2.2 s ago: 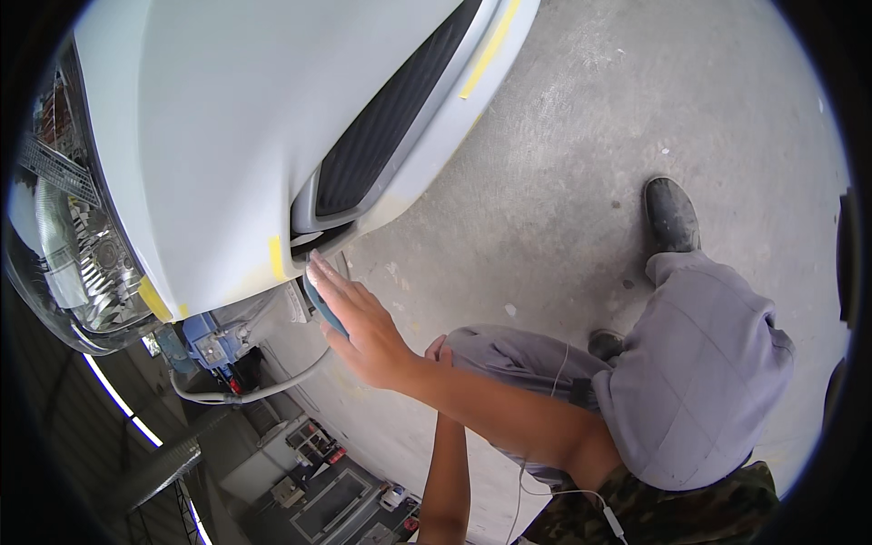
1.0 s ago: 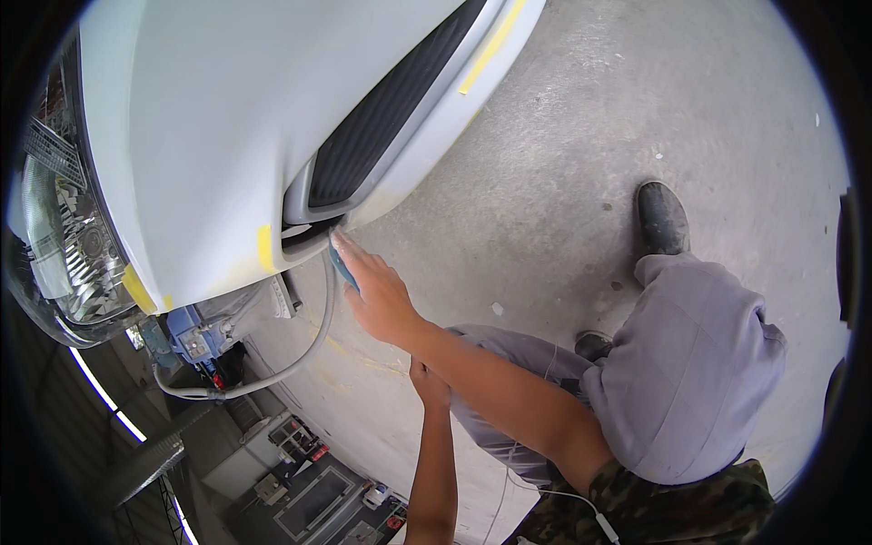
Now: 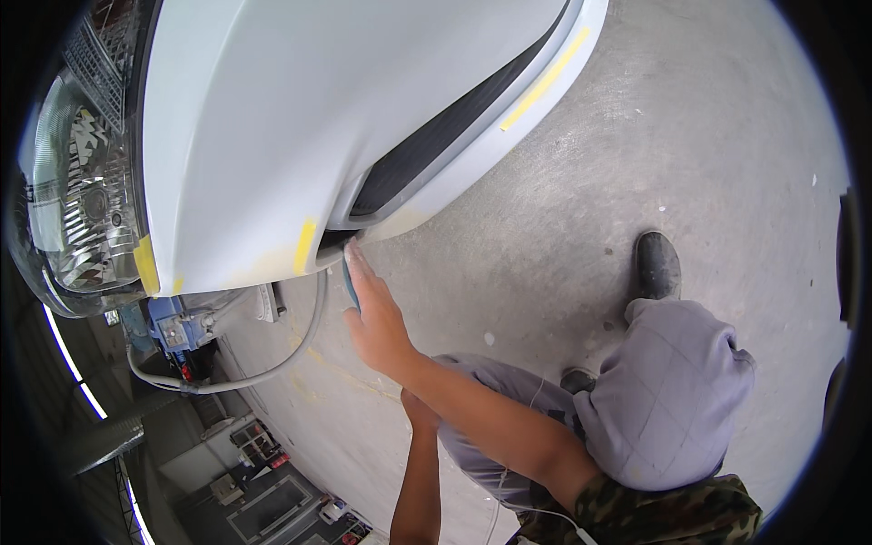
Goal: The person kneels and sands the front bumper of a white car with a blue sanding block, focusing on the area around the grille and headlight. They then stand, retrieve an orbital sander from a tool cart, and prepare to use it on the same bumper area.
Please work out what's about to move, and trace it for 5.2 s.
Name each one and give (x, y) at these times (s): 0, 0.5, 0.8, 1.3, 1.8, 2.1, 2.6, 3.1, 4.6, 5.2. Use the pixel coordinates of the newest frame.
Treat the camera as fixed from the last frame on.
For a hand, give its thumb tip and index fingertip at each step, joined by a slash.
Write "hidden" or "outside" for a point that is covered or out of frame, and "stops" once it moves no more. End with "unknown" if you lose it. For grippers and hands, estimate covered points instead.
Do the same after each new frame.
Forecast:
blue folded sanding pad: (349, 279) (349, 281) (353, 283) (351, 290) (359, 300) (356, 297) (363, 278) (364, 273) (365, 284) (349, 295)
right hand: (346, 317)/(345, 243) (348, 317)/(353, 244) (347, 318)/(349, 247) (358, 312)/(354, 246) (360, 314)/(353, 250) (358, 311)/(351, 246) (359, 305)/(353, 241) (369, 301)/(364, 238) (362, 305)/(358, 242) (349, 314)/(344, 244)

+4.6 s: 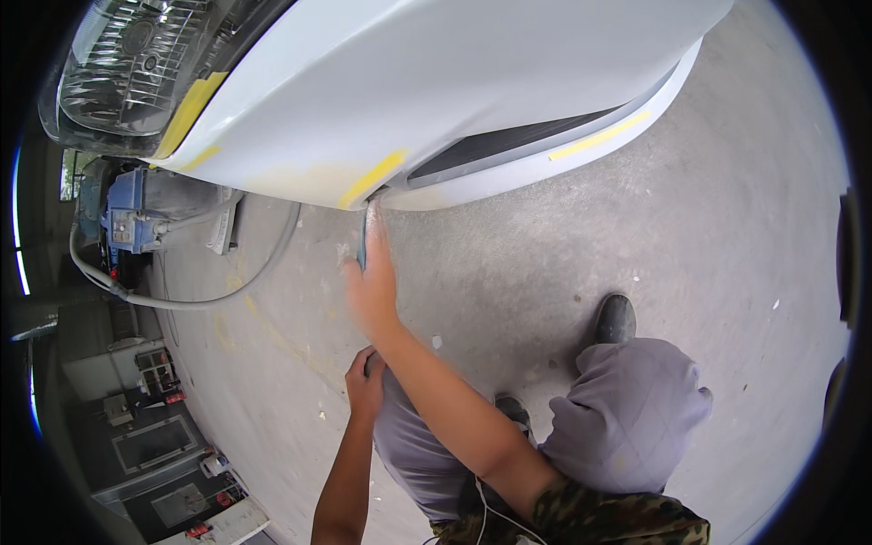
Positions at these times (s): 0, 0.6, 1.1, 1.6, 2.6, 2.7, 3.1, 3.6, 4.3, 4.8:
blue folded sanding pad: (362, 245) (353, 249) (363, 234) (380, 266) (460, 270) (459, 273) (423, 263) (372, 257) (377, 254) (381, 239)
left hand: (381, 358)/(378, 349) (381, 361)/(377, 351) (377, 359)/(375, 350) (330, 311)/(283, 297) (375, 192)/(284, 195) (382, 190)/(292, 191) (385, 219)/(321, 205) (366, 380)/(374, 369) (338, 368)/(341, 350) (373, 337)/(380, 320)
right hand: (350, 264)/(372, 202) (342, 268)/(370, 198) (346, 263)/(376, 195) (375, 287)/(392, 235) (447, 290)/(457, 239) (449, 296)/(455, 241) (414, 286)/(417, 234) (368, 272)/(371, 224) (359, 257)/(380, 213) (367, 244)/(397, 194)

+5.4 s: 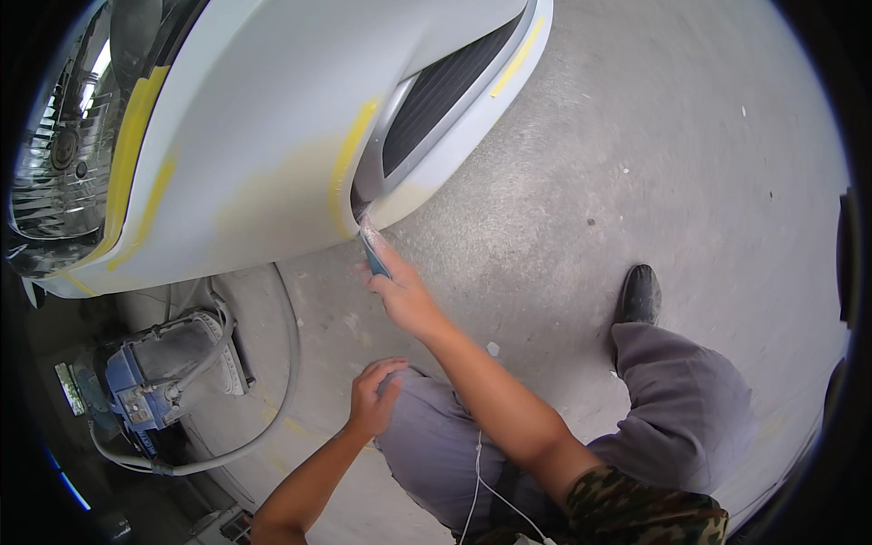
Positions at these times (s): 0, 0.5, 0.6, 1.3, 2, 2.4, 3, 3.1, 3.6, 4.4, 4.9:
blue folded sanding pad: (376, 260) (362, 258) (354, 263) (353, 263) (359, 263) (344, 264) (350, 262) (354, 261) (360, 260) (358, 262) (334, 262)
right hand: (366, 284)/(364, 225) (353, 289)/(353, 225) (351, 292)/(350, 226) (350, 294)/(347, 223) (353, 296)/(350, 225) (352, 297)/(345, 222) (351, 295)/(352, 219) (350, 296)/(350, 219) (350, 292)/(352, 218) (354, 297)/(350, 219) (350, 297)/(343, 214)

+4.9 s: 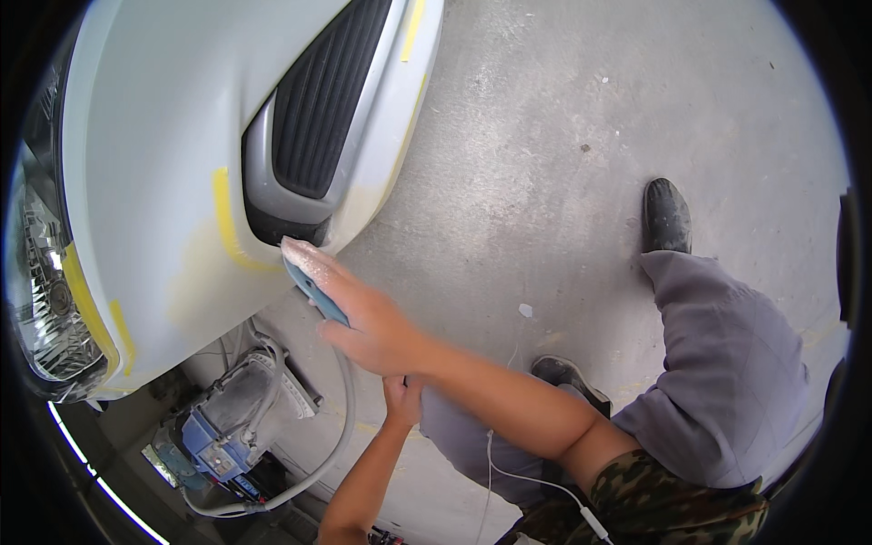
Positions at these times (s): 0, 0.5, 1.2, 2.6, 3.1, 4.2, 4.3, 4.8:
blue folded sanding pad: (313, 290) (341, 268) (345, 272) (344, 277) (408, 260) (441, 246) (442, 245) (508, 195)
left hand: (421, 368)/(424, 356) (424, 368)/(427, 351) (424, 364)/(427, 347) (417, 365)/(417, 354) outside (617, 540)/(627, 522) (610, 539)/(625, 516) (443, 250)/(414, 208)
right hand: (342, 316)/(305, 243) (361, 301)/(318, 242) (350, 308)/(308, 241) (361, 312)/(330, 249) (396, 281)/(391, 232) (430, 261)/(422, 212) (431, 260)/(424, 211) (497, 204)/(493, 163)

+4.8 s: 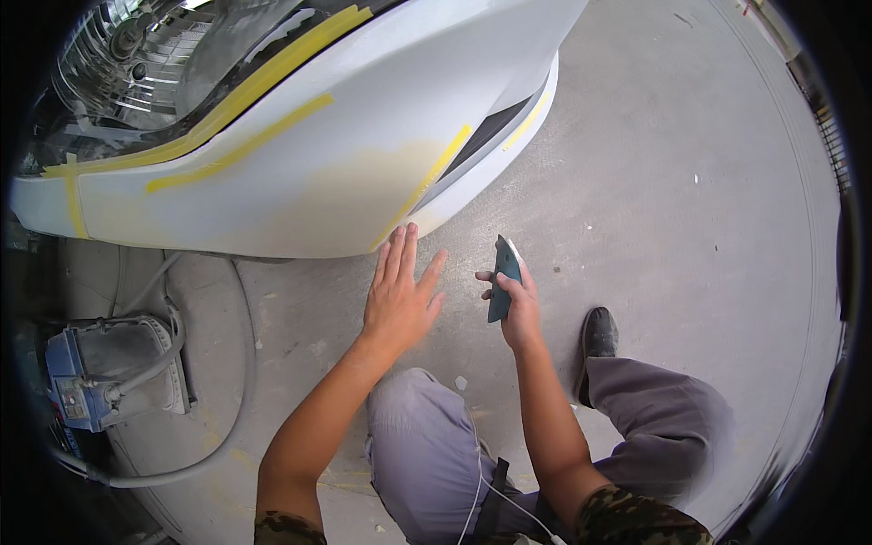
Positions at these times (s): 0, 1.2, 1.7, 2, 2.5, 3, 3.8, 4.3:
blue folded sanding pad: (504, 277) (572, 266) (498, 267) (487, 276) (482, 278) (466, 228) (451, 206) (454, 208)
left hand: (440, 297)/(441, 252) (454, 271)/(450, 238) (474, 440)/(491, 419) (483, 483)/(486, 467) (402, 445)/(396, 451) outside outside/(402, 521) outside
right hand: (498, 278)/(499, 250) (574, 288)/(555, 248) (495, 259)/(491, 260) (482, 255)/(473, 256) (473, 256)/(466, 254) (458, 250)/(439, 239) (437, 239)/(416, 225) (436, 239)/(414, 226)

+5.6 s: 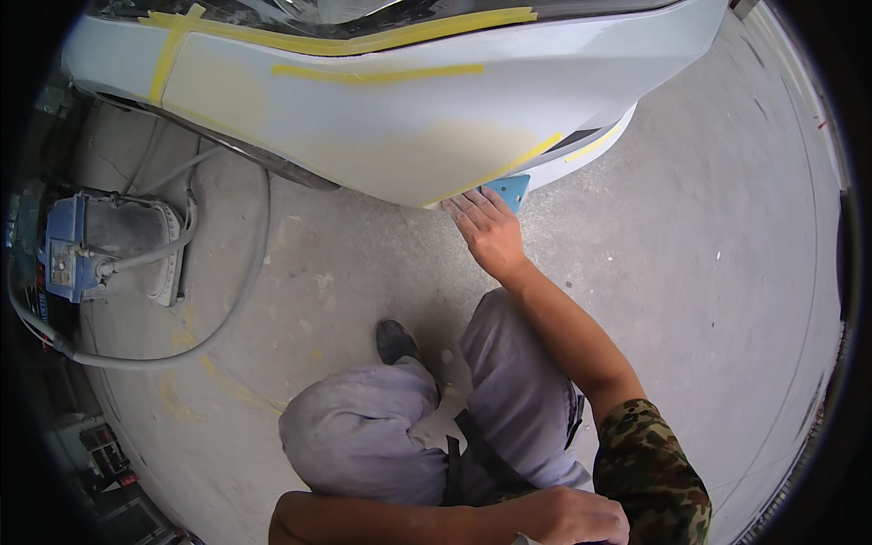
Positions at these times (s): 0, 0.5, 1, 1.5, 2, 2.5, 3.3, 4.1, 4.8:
blue folded sanding pad: (493, 196) (502, 196) (501, 198) (517, 197) (509, 199) (498, 195) stops
left hand: outside outside outside/(629, 538) outside/(627, 537) outside/(644, 529) outside/(631, 542) outside/(624, 543) outside/(618, 538) outside

